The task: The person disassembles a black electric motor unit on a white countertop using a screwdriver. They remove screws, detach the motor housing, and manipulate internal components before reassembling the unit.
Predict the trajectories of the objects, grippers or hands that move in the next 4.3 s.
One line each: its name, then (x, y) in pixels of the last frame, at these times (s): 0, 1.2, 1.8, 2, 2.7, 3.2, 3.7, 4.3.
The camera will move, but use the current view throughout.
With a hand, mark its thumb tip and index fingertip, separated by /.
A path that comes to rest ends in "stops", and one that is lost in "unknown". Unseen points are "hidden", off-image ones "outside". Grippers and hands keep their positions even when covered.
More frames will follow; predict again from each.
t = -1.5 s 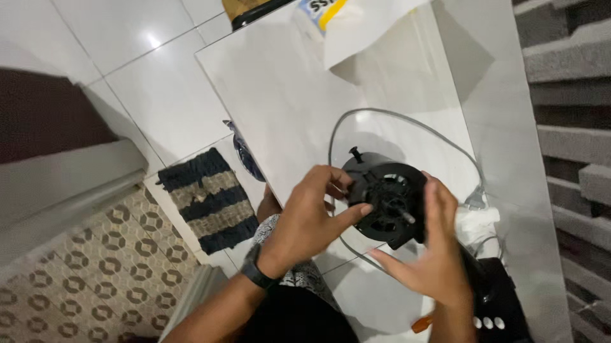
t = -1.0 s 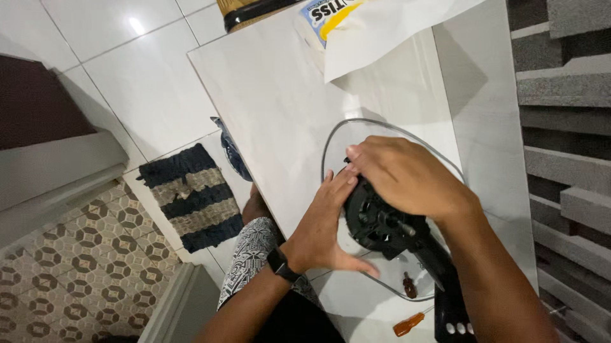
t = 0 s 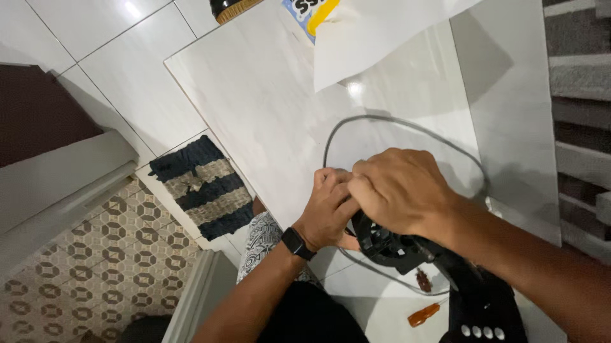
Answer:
black desk fan motor unit with stand: (393, 246) (431, 222) outside outside outside outside outside outside
left hand: (374, 233)/(370, 193) (401, 244)/(395, 165) (463, 260)/(535, 249) (488, 313)/(524, 280) outside outside outside (506, 341)/(586, 331)
right hand: (363, 177)/(379, 195) (462, 184)/(431, 163) outside outside outside outside outside outside

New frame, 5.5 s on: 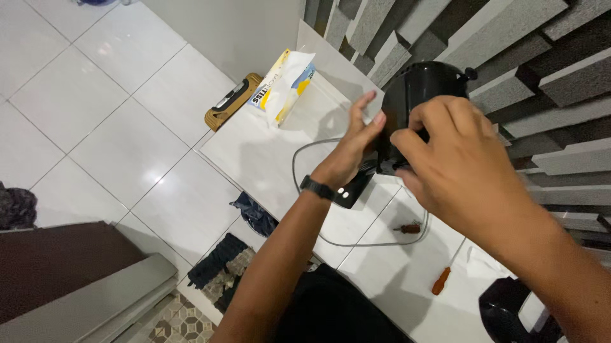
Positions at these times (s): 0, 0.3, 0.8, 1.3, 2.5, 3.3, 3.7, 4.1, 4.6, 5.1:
black desk fan motor unit with stand: (399, 114) (391, 99) (380, 95) (377, 97) (388, 93) (358, 109) stops
left hand: (378, 115)/(373, 95) (388, 112)/(381, 92) (384, 103)/(366, 91) (386, 105)/(362, 93) (381, 88)/(353, 80) (331, 92)/(334, 81) (329, 92)/(332, 85) stops
right hand: (402, 177)/(401, 140) (397, 154)/(387, 133) (403, 139)/(392, 117) (405, 141)/(397, 132) (385, 167)/(388, 159) (345, 135)/(395, 64) (348, 137)/(391, 72) (344, 140)/(388, 81) (346, 138)/(386, 86) (347, 137)/(385, 87)

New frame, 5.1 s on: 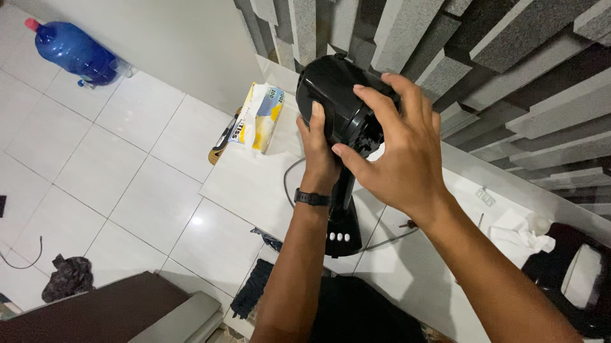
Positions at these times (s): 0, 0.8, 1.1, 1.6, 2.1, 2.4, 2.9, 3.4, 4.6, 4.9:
black desk fan motor unit with stand: (344, 116) (352, 129) (353, 129) (331, 143) (328, 148) (332, 148) (334, 147) (348, 148) (344, 145) (343, 144)
left hand: (312, 105)/(317, 99) (343, 111)/(335, 106) (339, 112)/(336, 106) (289, 116)/(325, 98) (307, 136)/(330, 126) (305, 137)/(335, 129) (326, 140)/(357, 132) (333, 157)/(343, 161) (339, 160)/(306, 154) (340, 157)/(298, 154)
right hand: (337, 152)/(359, 91) (386, 161)/(375, 135) (377, 166)/(377, 141) (378, 159)/(379, 141) (357, 158)/(363, 128) (357, 163)/(362, 125) (350, 155)/(371, 105) (354, 153)/(368, 101) (343, 153)/(354, 118) (355, 145)/(351, 118)

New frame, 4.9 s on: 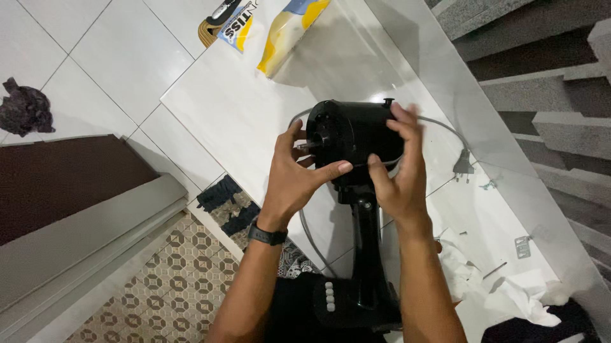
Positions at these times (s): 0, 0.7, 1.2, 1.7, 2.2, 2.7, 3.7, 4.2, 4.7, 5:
black desk fan motor unit with stand: (358, 148) (347, 151) (349, 152) (346, 153) (346, 151) (346, 147) (354, 151) (358, 148) stops
left hand: (345, 167)/(298, 124) (355, 172)/(301, 122) (356, 171)/(299, 120) (356, 172)/(297, 123) (352, 171)/(299, 122) (351, 171)/(299, 122) (360, 171)/(306, 120) (357, 168)/(311, 114) (361, 168)/(318, 118) (357, 167)/(317, 120)
right hand: (373, 157)/(387, 120) (362, 161)/(367, 114) (362, 161)/(369, 114) (361, 162)/(366, 117) (358, 164)/(370, 114) (355, 163)/(372, 113) (363, 160)/(360, 113) (363, 163)/(366, 123) (362, 166)/(355, 115) (361, 163)/(353, 116)

